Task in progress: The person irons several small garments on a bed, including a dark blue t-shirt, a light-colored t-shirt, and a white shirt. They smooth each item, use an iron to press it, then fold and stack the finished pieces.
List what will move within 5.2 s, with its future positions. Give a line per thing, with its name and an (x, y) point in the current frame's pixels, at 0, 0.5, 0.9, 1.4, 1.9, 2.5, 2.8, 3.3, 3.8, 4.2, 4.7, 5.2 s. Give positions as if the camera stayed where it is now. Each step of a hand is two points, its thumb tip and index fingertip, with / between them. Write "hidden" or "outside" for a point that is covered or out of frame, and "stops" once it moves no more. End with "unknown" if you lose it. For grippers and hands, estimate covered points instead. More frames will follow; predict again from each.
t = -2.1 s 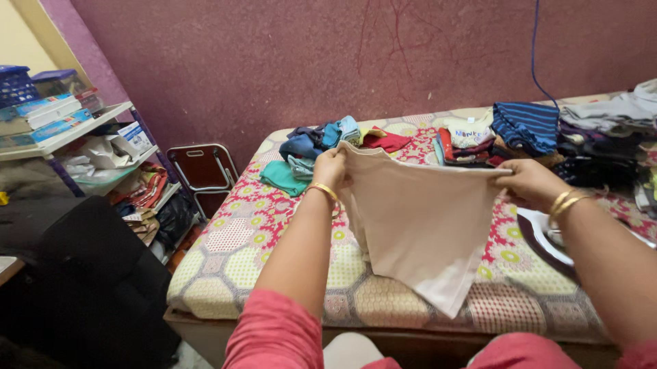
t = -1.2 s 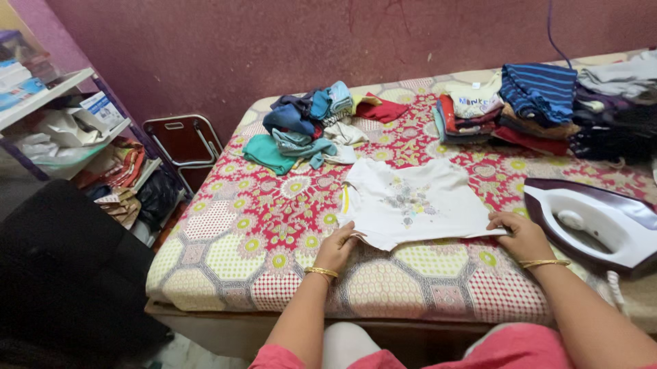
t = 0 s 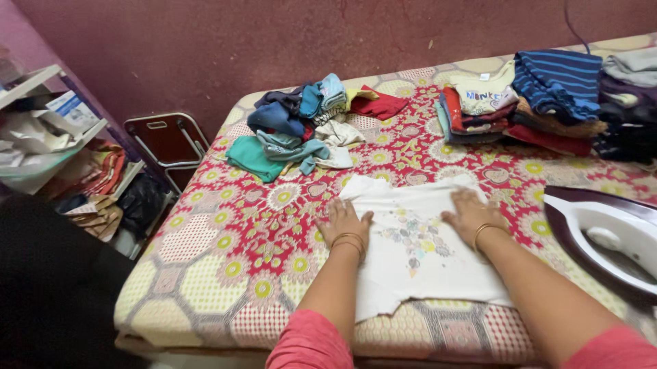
white t-shirt with star print: (419, 244) (423, 253) (420, 243) (432, 244) (437, 263) (392, 298) (392, 298) (392, 298) (392, 298) (416, 261) (413, 249) (405, 265)
purple and white iron: (611, 241) (611, 241) (611, 241) (611, 241) (572, 249) (442, 291) (379, 276) (393, 317) (564, 274) (486, 294) (498, 198) (410, 218)
left hand: (370, 213)/(348, 200) (346, 191)/(332, 190) (405, 260)/(380, 232) (353, 276)/(325, 256) (348, 283)/(343, 264) (296, 262)/(302, 252) (261, 269)/(287, 252) (261, 271)/(289, 251) (302, 251)/(300, 244) (369, 263)/(359, 239) (359, 265)/(352, 241) (361, 266)/(353, 242)
right hand: (443, 214)/(453, 190) (450, 211)/(457, 190) (447, 228)/(471, 203) (564, 270)/(576, 249) (579, 233)/(581, 218) (431, 274)/(437, 256) (371, 259)/(377, 243) (393, 294)/(391, 278) (556, 245)/(571, 232) (478, 263)/(478, 246) (504, 176)/(508, 161) (410, 203)/(412, 194)

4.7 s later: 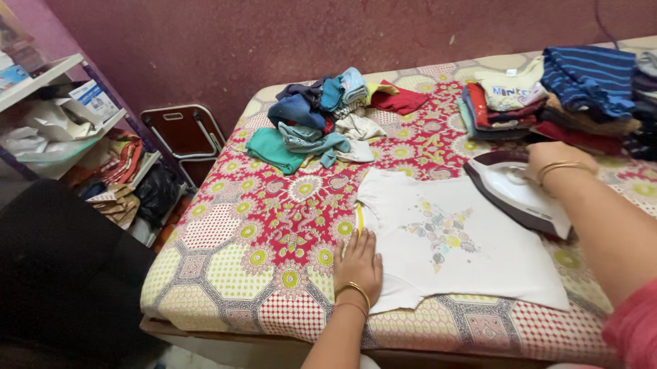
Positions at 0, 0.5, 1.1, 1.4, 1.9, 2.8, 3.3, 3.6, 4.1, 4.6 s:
white t-shirt with star print: (447, 238) (433, 255) (424, 237) (423, 238) (431, 200) (455, 234) (443, 231) (464, 202) (467, 245) (436, 244)
purple and white iron: (519, 194) (437, 211) (407, 185) (408, 182) (448, 247) outside (640, 233) stops
left hand: (377, 256)/(370, 233) (380, 257)/(371, 234) (381, 258)/(372, 234) (378, 257)/(371, 234) (374, 251)/(365, 230) (358, 275)/(365, 259) (359, 271)/(368, 258) (356, 221)/(362, 210) (343, 161)/(347, 155) (348, 182)/(348, 180)
right hand: (523, 173)/(526, 158) (429, 197)/(431, 188) (410, 158)/(408, 156) (405, 169)/(415, 165) (441, 235)/(443, 222) (622, 228)/(624, 218) (537, 270)/(534, 255) (574, 194)/(572, 185) (588, 157)/(585, 142) (499, 181)/(494, 175)

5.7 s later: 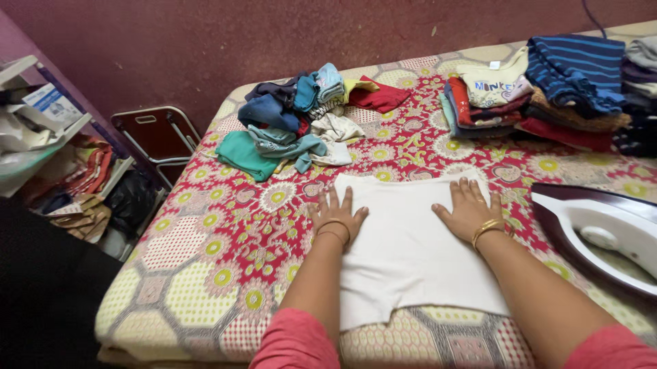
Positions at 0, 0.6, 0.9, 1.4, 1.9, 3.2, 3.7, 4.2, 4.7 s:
white t-shirt with star print: (413, 248) (426, 243) (435, 252) (410, 253) (398, 224) (421, 250) (416, 245) (394, 253) (403, 258)
purple and white iron: (604, 238) (604, 238) (649, 234) (507, 272) (408, 285) (556, 291) (398, 250) (388, 186) (423, 206)
left hand: (365, 210)/(348, 187) (347, 284)/(319, 259) (361, 279)/(339, 250) (354, 305)/(332, 265) (331, 298)/(314, 266) (365, 270)/(352, 241) (353, 274)/(319, 242) (354, 278)/(336, 247) (350, 274)/(333, 245)
right hand: (435, 208)/(454, 182) (575, 262)/(576, 242) (590, 240)/(592, 236) (495, 259)/(498, 237) (395, 275)/(397, 256) (542, 279)/(539, 254) (396, 228)/(394, 216) (388, 158)/(388, 154) (427, 174)/(427, 174)

